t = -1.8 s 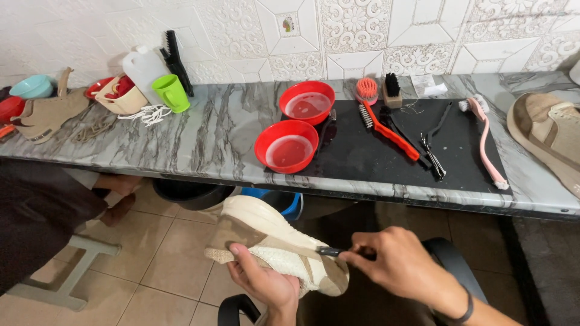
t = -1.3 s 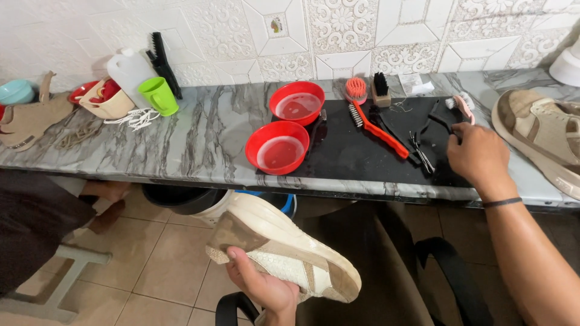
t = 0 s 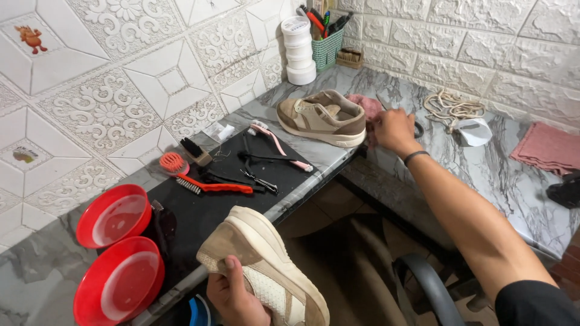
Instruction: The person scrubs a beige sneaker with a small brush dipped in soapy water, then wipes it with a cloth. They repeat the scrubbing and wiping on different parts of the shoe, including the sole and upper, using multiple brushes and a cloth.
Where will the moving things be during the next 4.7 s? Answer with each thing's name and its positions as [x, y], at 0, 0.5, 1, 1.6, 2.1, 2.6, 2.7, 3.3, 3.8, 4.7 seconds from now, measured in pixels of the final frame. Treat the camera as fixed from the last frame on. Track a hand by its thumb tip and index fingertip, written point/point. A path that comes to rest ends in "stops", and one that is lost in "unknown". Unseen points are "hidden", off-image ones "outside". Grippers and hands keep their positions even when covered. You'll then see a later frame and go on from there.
beige sneaker: [263, 270] [273, 257] [260, 263] [283, 279] [265, 295] [268, 313] [267, 313] outside [255, 325] [275, 306]
small black brush: [270, 158] [270, 158] [270, 158] [270, 158] [270, 158] [270, 158] [270, 158] [270, 158] [270, 158] [244, 152]
pink cloth: [366, 109] [407, 163] [317, 282] [279, 221] [267, 262] [271, 170] [283, 143] [293, 154] stops
left hand: [229, 257]/[234, 245] [249, 243]/[254, 228] [253, 248]/[260, 234] [285, 262]/[292, 271] [249, 284]/[259, 270] [245, 317]/[259, 324] [242, 318]/outside outside [213, 314]/[227, 297] outside
right hand: [378, 121]/[376, 130] [431, 136]/[428, 133] [323, 291]/[315, 276] [268, 225]/[256, 204] [267, 259]/[252, 243] [264, 132]/[258, 134] [282, 101]/[274, 92] [252, 173]/[245, 158] [228, 191]/[221, 181] [256, 154]/[255, 148]

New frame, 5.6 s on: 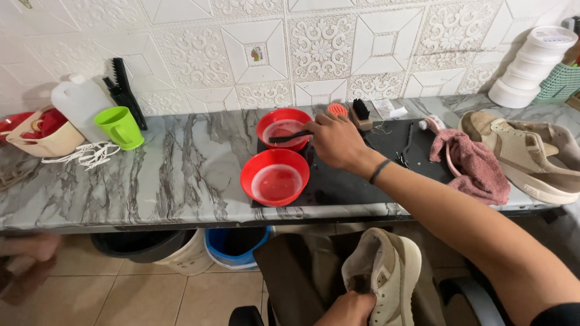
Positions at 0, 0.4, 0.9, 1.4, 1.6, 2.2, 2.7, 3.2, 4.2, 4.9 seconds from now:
beige sneaker: [384, 279] [392, 278] [371, 197] [371, 198] [372, 201] [377, 198] [383, 202] [375, 186] [388, 194] [391, 192]
small black brush: [297, 136] [323, 148] [477, 159] [454, 175] [450, 181] [449, 179] [440, 224] outside outside outside
left hand: [384, 323]/[374, 322] [404, 321]/[377, 311] [373, 190]/[369, 196] [373, 199]/[362, 206] [375, 206]/[362, 209] [378, 202]/[353, 227] [382, 204]/[362, 228] [375, 178]/[369, 195] [390, 203]/[370, 226] [395, 197]/[374, 222]
right hand: [317, 138]/[303, 128] [347, 146]/[327, 138] [452, 156]/[456, 156] [427, 163]/[445, 172] [426, 166]/[446, 175] [414, 170]/[438, 175] [403, 197]/[427, 201] outside outside outside

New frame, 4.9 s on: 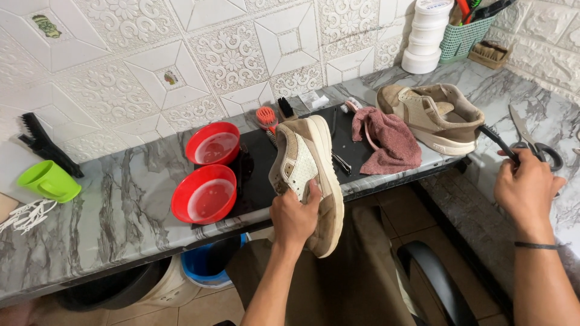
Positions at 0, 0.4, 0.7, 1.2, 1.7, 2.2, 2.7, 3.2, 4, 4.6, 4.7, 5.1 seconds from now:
beige sneaker: [310, 181] [299, 181] [293, 188] [292, 187] [292, 188] [296, 185] [296, 183] [293, 188] [290, 181] [318, 181] stops
beige sneaker: [430, 117] [430, 117] [430, 117] [427, 112] [454, 111] [459, 105] [450, 107] stops
small black brush: [503, 147] [507, 146] [519, 137] [468, 104] outside [518, 97] [282, 102] [222, 137] [293, 149] [366, 171] [351, 203] [355, 203]
left hand: [314, 185]/[301, 212] [298, 178]/[300, 187] [285, 178]/[273, 202] [284, 178]/[280, 202] [283, 179]/[279, 202] [289, 176]/[285, 195] [291, 169]/[290, 193] [276, 170]/[285, 192] [287, 172]/[285, 198] [326, 180]/[304, 206] [324, 177]/[305, 205] [331, 181]/[308, 207]
right hand: [511, 165]/[500, 159] [512, 161]/[514, 150] [516, 147]/[519, 151] [445, 136]/[473, 129] [502, 144]/[547, 146] [477, 121]/[514, 129] [298, 112]/[300, 111] [240, 143]/[234, 134] [305, 137]/[304, 136] [350, 168]/[368, 173] [342, 182]/[360, 185] [347, 181]/[364, 185]

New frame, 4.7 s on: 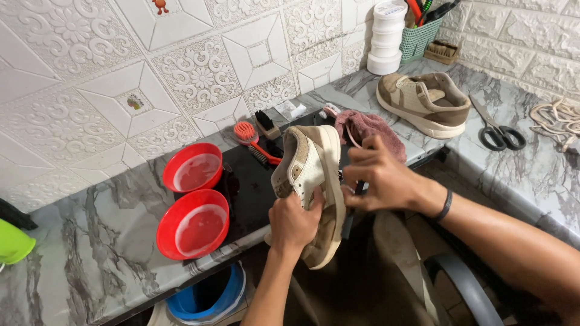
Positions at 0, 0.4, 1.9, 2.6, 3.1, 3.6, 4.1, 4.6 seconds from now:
small black brush: [353, 210] [356, 210] [352, 209] [354, 215] [355, 202] [357, 189] [360, 207] [355, 209]
right hand: [339, 190]/[358, 191] [344, 189]/[362, 190] [342, 191]/[357, 190] [339, 195]/[357, 196] [345, 184]/[361, 186] [349, 182]/[363, 182] [354, 188]/[367, 191] [355, 183]/[367, 187]

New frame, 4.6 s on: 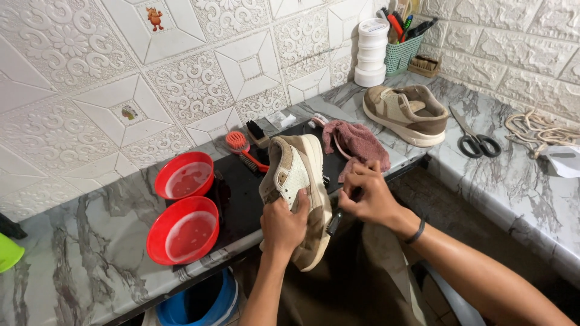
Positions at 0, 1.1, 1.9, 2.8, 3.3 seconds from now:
small black brush: [341, 213] [353, 168] [337, 195] [332, 182] [335, 193]
right hand: [340, 188]/[351, 192] [356, 154]/[367, 159] [335, 174]/[350, 178] [333, 175]/[347, 178] [331, 174]/[346, 180]

